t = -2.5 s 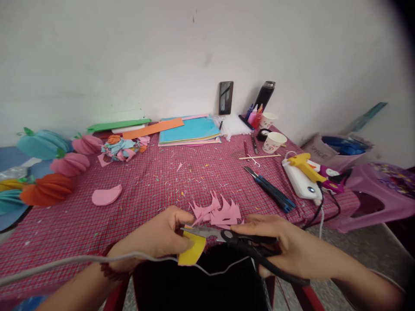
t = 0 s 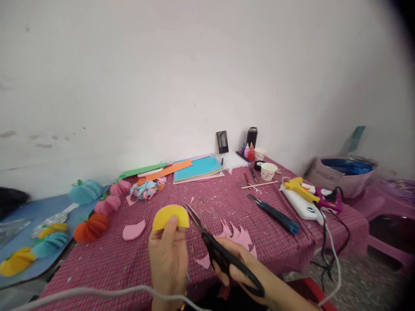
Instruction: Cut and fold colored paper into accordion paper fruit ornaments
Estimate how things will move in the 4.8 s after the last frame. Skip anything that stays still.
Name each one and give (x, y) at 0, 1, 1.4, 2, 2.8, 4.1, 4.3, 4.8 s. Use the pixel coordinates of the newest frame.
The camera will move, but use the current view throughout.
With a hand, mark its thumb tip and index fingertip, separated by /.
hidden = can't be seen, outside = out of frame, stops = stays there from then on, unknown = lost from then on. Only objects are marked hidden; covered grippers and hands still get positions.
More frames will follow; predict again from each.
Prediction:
black-handled scissors: (217, 248) (211, 243) (211, 240) (224, 213) (228, 211) stops
yellow semicircle paper template: (171, 217) (175, 216) (175, 215) (177, 218) hidden (196, 231) (194, 233) (189, 233)
thin bunch of pink paper semicircles: hidden hidden hidden (165, 246) (208, 246) (195, 238) (192, 239) (184, 243)
left hand: (176, 216)/(171, 216) (180, 214)/(176, 213) (182, 214)/(177, 214) (176, 225)/(173, 222) (196, 249)/(209, 261) (192, 230)/(193, 221) (188, 231)/(190, 222) (186, 230)/(187, 235)
right hand: (231, 277)/(209, 261) (211, 270)/(207, 232) (212, 265)/(207, 230) (230, 223)/(223, 208) (206, 239)/(212, 241) (201, 230)/(199, 233) (199, 231)/(195, 236) (196, 230)/(189, 226)

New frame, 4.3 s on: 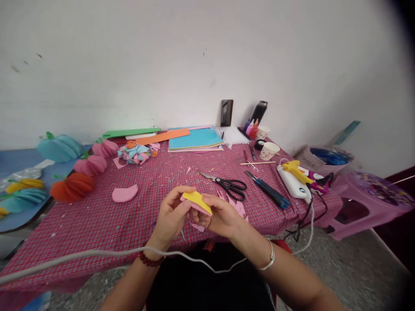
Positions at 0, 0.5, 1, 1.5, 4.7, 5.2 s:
yellow semicircle paper template: (198, 202) (189, 201) (189, 172) (202, 140) stops
thin bunch of pink paper semicircles: (195, 207) (184, 210) (170, 199) (120, 183) hidden hidden
left hand: (193, 200)/(194, 191) (187, 198)/(187, 203) (169, 194)/(166, 182) (120, 179)/(114, 185) unknown
right hand: (202, 200)/(198, 205) (199, 199)/(189, 194) (195, 176)/(198, 180) (206, 139)/(204, 140) (212, 163)/(206, 151) (211, 173)/(205, 162)

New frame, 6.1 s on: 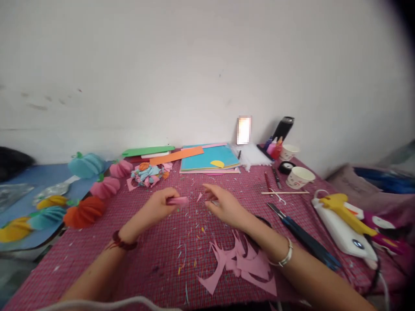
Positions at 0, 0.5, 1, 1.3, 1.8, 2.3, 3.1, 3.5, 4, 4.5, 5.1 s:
stack of pink paper semicircles: (178, 201) (196, 195) (199, 206) (202, 204) (202, 204) (202, 200) (200, 204) (200, 208) (201, 207) (198, 202) (200, 201)
left hand: (177, 204)/(172, 208) (202, 203)/(200, 190) (195, 212)/(197, 196) (196, 205)/(198, 206) (197, 207)/(201, 207) (194, 192)/(199, 196) (200, 206)/(199, 207) (199, 209)/(200, 205) (196, 207)/(195, 211) (206, 206)/(208, 197) (200, 206)/(199, 205)
right hand: (207, 203)/(202, 186) (202, 200)/(203, 201) (206, 208)/(202, 202) (207, 206)/(206, 206) (209, 206)/(206, 204) (203, 202)/(201, 206) (206, 208)/(204, 207) (208, 209)/(206, 206) (208, 206)/(206, 208) (200, 208)/(203, 208) (206, 207)/(208, 209)

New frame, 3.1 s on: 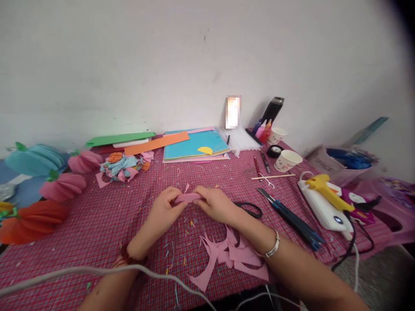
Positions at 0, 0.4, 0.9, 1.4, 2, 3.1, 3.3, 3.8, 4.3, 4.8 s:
stack of pink paper semicircles: (187, 198) (189, 202) (189, 200) (185, 197) (188, 195) (191, 200) (188, 199) (195, 217) (194, 209) (192, 203)
left hand: (188, 200)/(187, 201) (187, 202)/(188, 198) (183, 201)/(182, 206) (195, 201)/(197, 190) (188, 200)/(187, 199) (188, 200)/(186, 203) (192, 203)/(191, 199) (190, 209)/(200, 201) (186, 206)/(196, 195) (181, 198)/(185, 195)
right hand: (195, 201)/(193, 200) (198, 201)/(195, 198) (197, 199)/(195, 201) (188, 204)/(192, 203) (195, 201)/(197, 203) (197, 201)/(196, 204) (189, 209)/(192, 208) (190, 206)/(193, 208) (194, 198)/(195, 206) (195, 209)/(201, 205)

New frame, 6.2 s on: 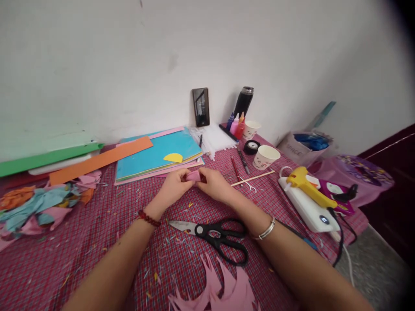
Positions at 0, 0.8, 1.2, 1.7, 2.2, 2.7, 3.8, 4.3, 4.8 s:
stack of pink paper semicircles: (194, 176) (195, 182) (194, 179) (192, 169) (202, 170) (185, 188) outside outside outside
left hand: (195, 181)/(193, 182) (192, 183)/(189, 188) (189, 182)/(194, 183) (195, 180)/(197, 172) (207, 177)/(206, 167) (195, 194)/(190, 195) outside outside outside
right hand: (197, 182)/(197, 182) (201, 181)/(200, 182) (202, 179)/(199, 181) (197, 176)/(201, 173) (208, 166)/(208, 170) (193, 189)/(197, 191) outside (216, 246)/(207, 235) (235, 248)/(210, 229)

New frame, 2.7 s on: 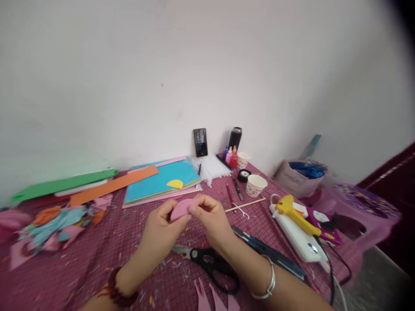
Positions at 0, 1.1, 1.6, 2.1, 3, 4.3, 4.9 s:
black-handled scissors: (205, 260) (205, 260) (202, 257) (210, 250) outside (210, 309) (200, 251)
stack of pink paper semicircles: (184, 208) outside outside outside outside outside outside
left hand: (190, 214)/(187, 215) outside outside outside outside outside outside
right hand: (189, 209)/(192, 211) outside (209, 270)/(201, 258) (226, 271)/(204, 251) outside outside/(198, 300) (207, 300)/(199, 305)

